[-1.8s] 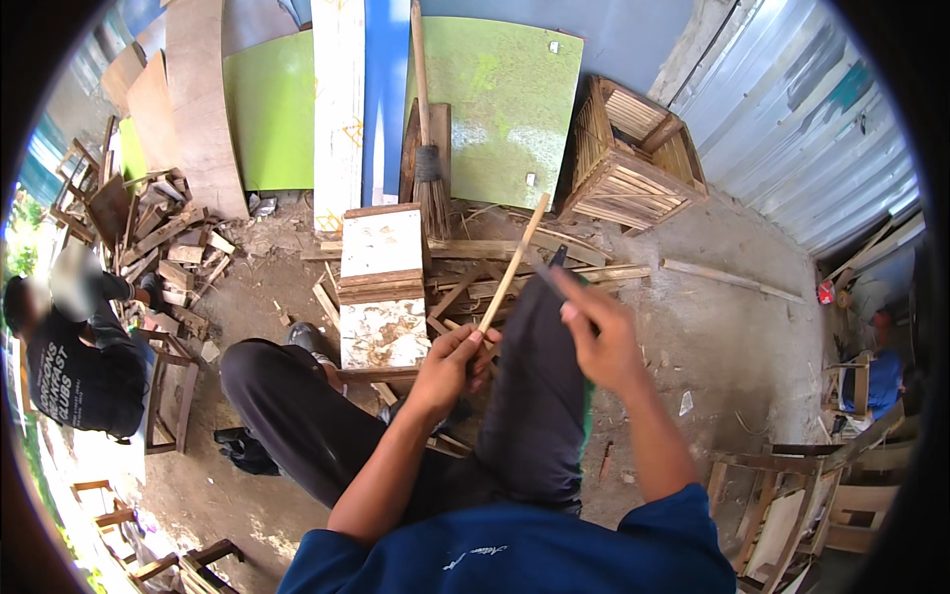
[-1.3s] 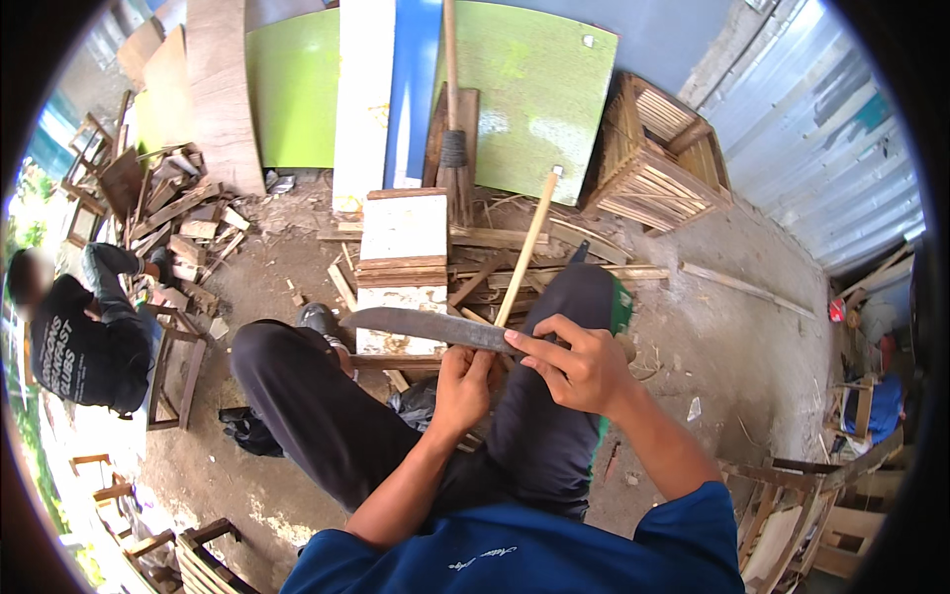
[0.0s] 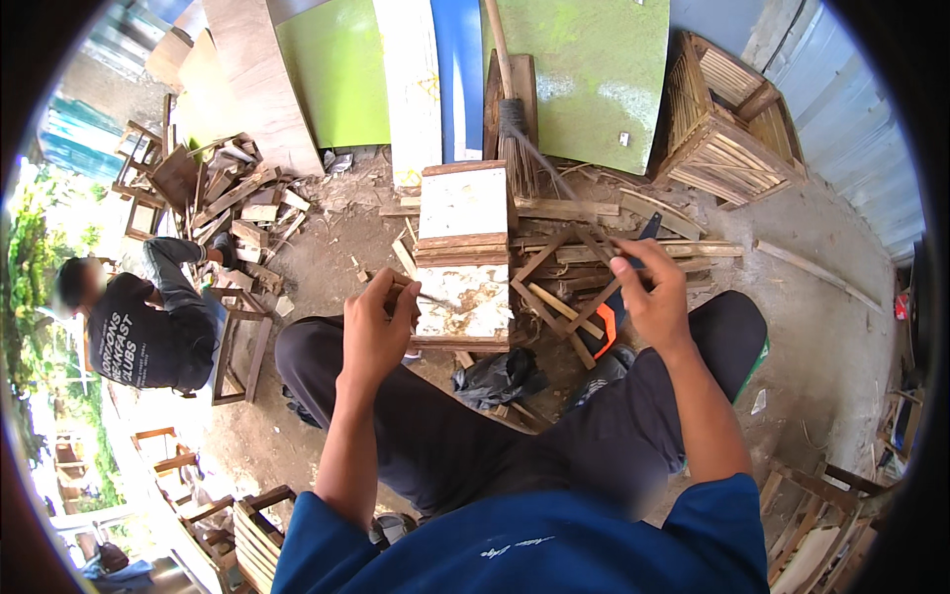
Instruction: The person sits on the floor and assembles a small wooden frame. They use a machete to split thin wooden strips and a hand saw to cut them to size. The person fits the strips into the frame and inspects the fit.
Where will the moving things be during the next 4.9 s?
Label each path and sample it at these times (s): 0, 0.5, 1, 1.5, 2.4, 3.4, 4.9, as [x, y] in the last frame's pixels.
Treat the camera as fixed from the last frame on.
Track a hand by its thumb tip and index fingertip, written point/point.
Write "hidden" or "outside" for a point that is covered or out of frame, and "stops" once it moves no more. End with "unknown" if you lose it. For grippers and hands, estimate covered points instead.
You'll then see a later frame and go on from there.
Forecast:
machete with wooden handle: [582, 218] [584, 226] [538, 322] [540, 322] [460, 316] [461, 330] [456, 332]
thin bamboo strip: [426, 297] [452, 305] [475, 300] [463, 306] [460, 308] [442, 307] [445, 303]
left hand: [410, 287]/[406, 296] [415, 303]/[418, 287] [444, 274]/[462, 259] [420, 256]/[457, 253] [393, 289]/[434, 307] [350, 339]/[405, 343] [370, 309]/[401, 341]
right hand: [615, 261]/[614, 244] [607, 263]/[601, 257] [562, 353]/[541, 335] [536, 362]/[538, 332] [497, 362]/[490, 329] [483, 364]/[470, 341] [481, 360]/[469, 337]

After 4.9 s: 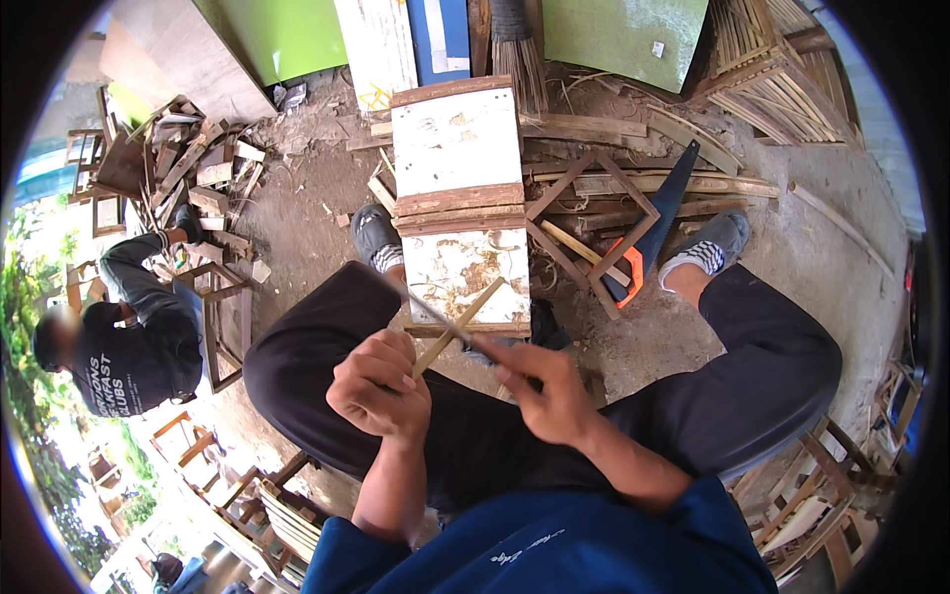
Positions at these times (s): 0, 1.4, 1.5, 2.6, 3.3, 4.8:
machete with wooden handle: [465, 336] [468, 319] [460, 319] [509, 302] [500, 304] [718, 110]
thin bamboo strip: [450, 334] [462, 334] [464, 336] [470, 317] [472, 310] [544, 100]
left hand: [343, 380]/[396, 390] [295, 375]/[398, 377] [298, 376]/[401, 379] [301, 373]/[413, 383] [291, 366]/[407, 376] [290, 46]/[365, 60]
right hand: [501, 370]/[482, 340] [517, 345]/[504, 321] [513, 350]/[500, 327] [530, 334]/[518, 310] [538, 335]/[528, 314] [690, 129]/[681, 141]

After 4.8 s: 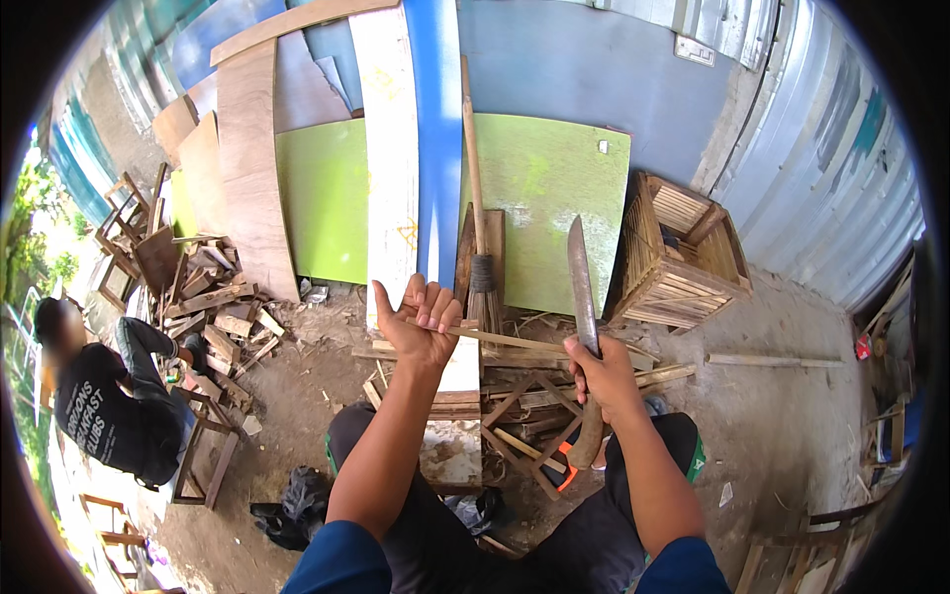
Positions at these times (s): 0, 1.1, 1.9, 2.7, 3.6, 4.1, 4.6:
machete with wooden handle: [586, 327] [586, 333] [591, 320] [639, 311] [604, 338] [553, 344] [577, 376]
thin bamboo strip: [490, 337] [466, 335] [517, 402] [546, 335] [525, 330] [507, 326] [488, 313]
left hand: [371, 279]/[412, 305] [434, 281]/[453, 262] [544, 366]/[544, 363] [513, 343]/[496, 338] [499, 322]/[463, 285] [520, 332]/[502, 313] [494, 329]/[494, 307]
right hand: [569, 342]/[567, 351] [569, 337]/[564, 348] [570, 326]/[563, 329] [600, 331]/[605, 327] [574, 357]/[591, 364] [535, 368]/[551, 371] [570, 354]/[560, 356]

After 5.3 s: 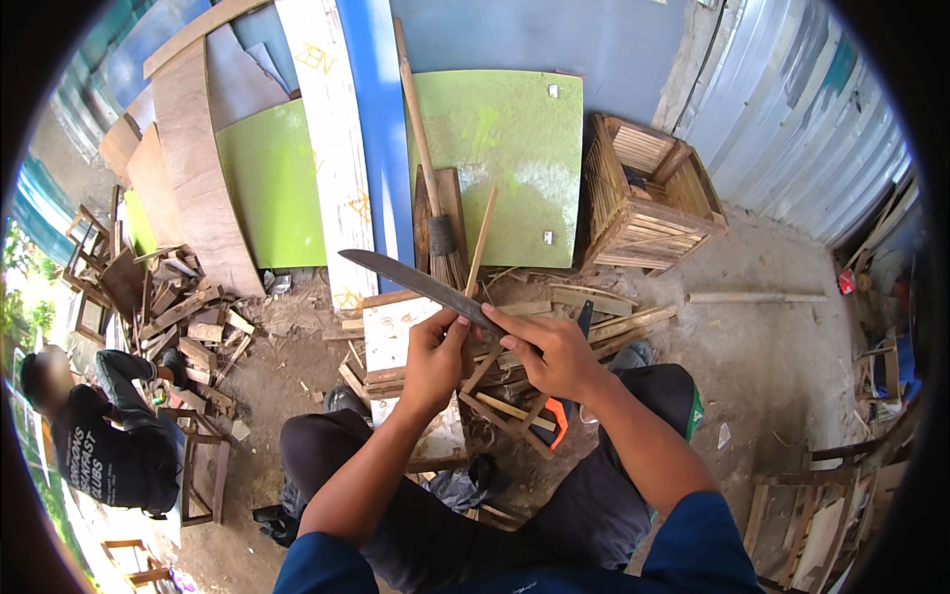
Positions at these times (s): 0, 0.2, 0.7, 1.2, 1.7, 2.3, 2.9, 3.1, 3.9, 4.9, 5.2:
machete with wooden handle: [451, 300] [439, 310] [429, 314] [590, 231] [452, 315] [457, 313] [624, 233] [616, 229] [610, 243] [438, 449] [447, 445]
thin bamboo strip: [477, 264] [469, 263] [463, 259] [464, 276] [501, 269] [502, 264] [481, 282] [441, 280] [391, 425] [420, 448] [420, 438]
left hand: [465, 314]/[477, 332] [458, 320]/[468, 339] [447, 325]/[459, 343] [445, 335]/[452, 312] [477, 331]/[482, 300] [478, 325]/[486, 296] [457, 336]/[469, 305] [430, 330]/[442, 306] [411, 421]/[402, 425] [392, 497]/[431, 504] [399, 493]/[439, 498]
right hand: [503, 342]/[484, 306] [504, 338]/[475, 309] [496, 331]/[467, 303] [585, 265]/[584, 236] [515, 346]/[495, 310] [520, 339]/[502, 304] [632, 258]/[623, 241] [626, 254]/[613, 248] [617, 239]/[594, 232] [476, 468]/[470, 467] [481, 465]/[473, 462]

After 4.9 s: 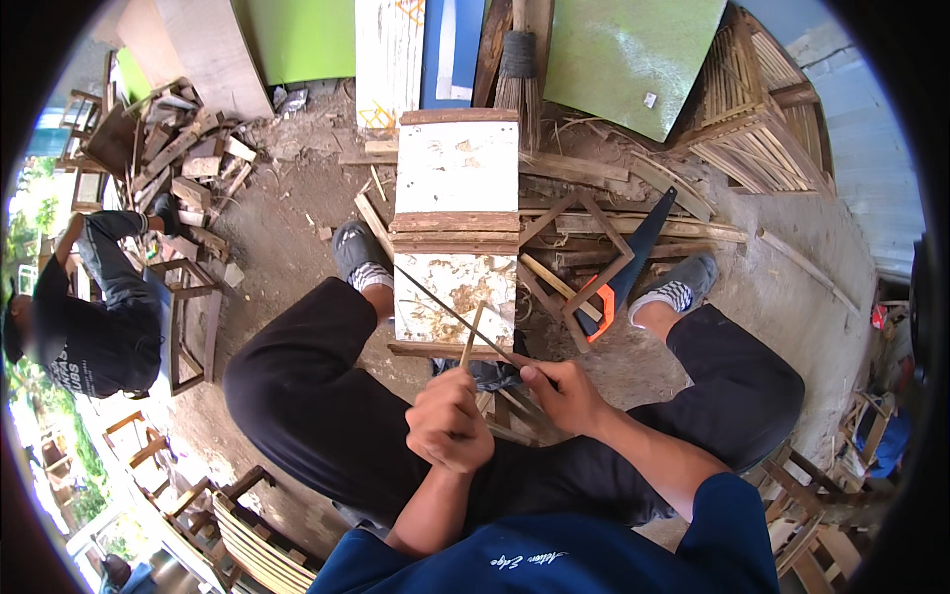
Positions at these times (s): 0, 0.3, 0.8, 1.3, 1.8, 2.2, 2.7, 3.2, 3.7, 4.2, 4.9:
machete with wooden handle: [475, 333] [486, 327] [458, 345] [462, 348] [477, 340] [448, 342] [440, 343] [455, 332] [467, 331] [483, 324] [469, 313]
thin bamboo strip: [466, 353] [469, 337] [431, 330] [461, 335] [473, 339] [473, 337] [468, 325] [466, 321] [456, 328] [461, 339] [465, 348]
left hand: [421, 439]/[465, 431] [436, 448]/[481, 432] [318, 401]/[391, 418] [338, 383]/[407, 399] [406, 425]/[474, 426] [407, 417]/[470, 422] [405, 405]/[454, 420] [395, 399]/[447, 417] [378, 397]/[439, 414] [398, 403]/[446, 417] [426, 415]/[471, 419]
right hand: [522, 371]/[510, 362] [527, 366]/[514, 355] [512, 374]/[496, 354] [512, 379]/[500, 355] [516, 377]/[503, 358] [510, 368]/[496, 354] [508, 363]/[493, 349] [511, 359]/[497, 350] [513, 354]/[503, 347] [522, 360]/[519, 334] [499, 348]/[500, 334]

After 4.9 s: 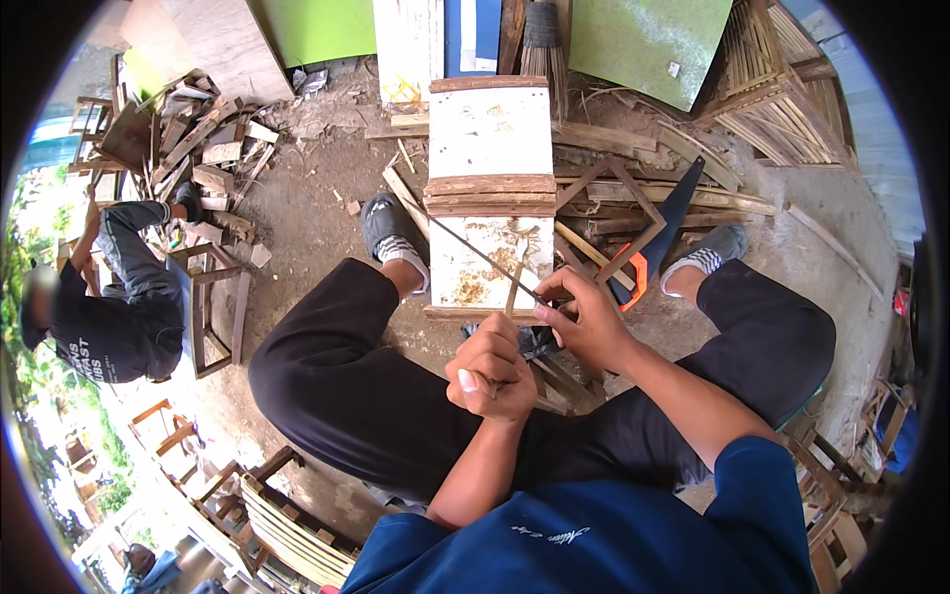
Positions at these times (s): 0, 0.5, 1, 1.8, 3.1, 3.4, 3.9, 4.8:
machete with wooden handle: [508, 276] [502, 293] [487, 300] [489, 294] [508, 370] [516, 355] [509, 357] [569, 366]
thin bamboo strip: [509, 304] [497, 311] [491, 319] [484, 318] [293, 410] [332, 345] [333, 317] [371, 301]
left hand: [472, 374]/[515, 381] [439, 388]/[492, 385] [428, 392]/[482, 389] [411, 388]/[467, 383] [204, 441]/[258, 442] [245, 353]/[289, 368] [239, 330]/[282, 343] [267, 298]/[281, 286]
right hand: [539, 311]/[539, 297] [534, 313]/[531, 307] [528, 329]/[525, 321] [530, 318]/[531, 308] [533, 374]/[532, 368] [536, 366]/[538, 360] [530, 366]/[532, 361] [600, 373]/[597, 370]

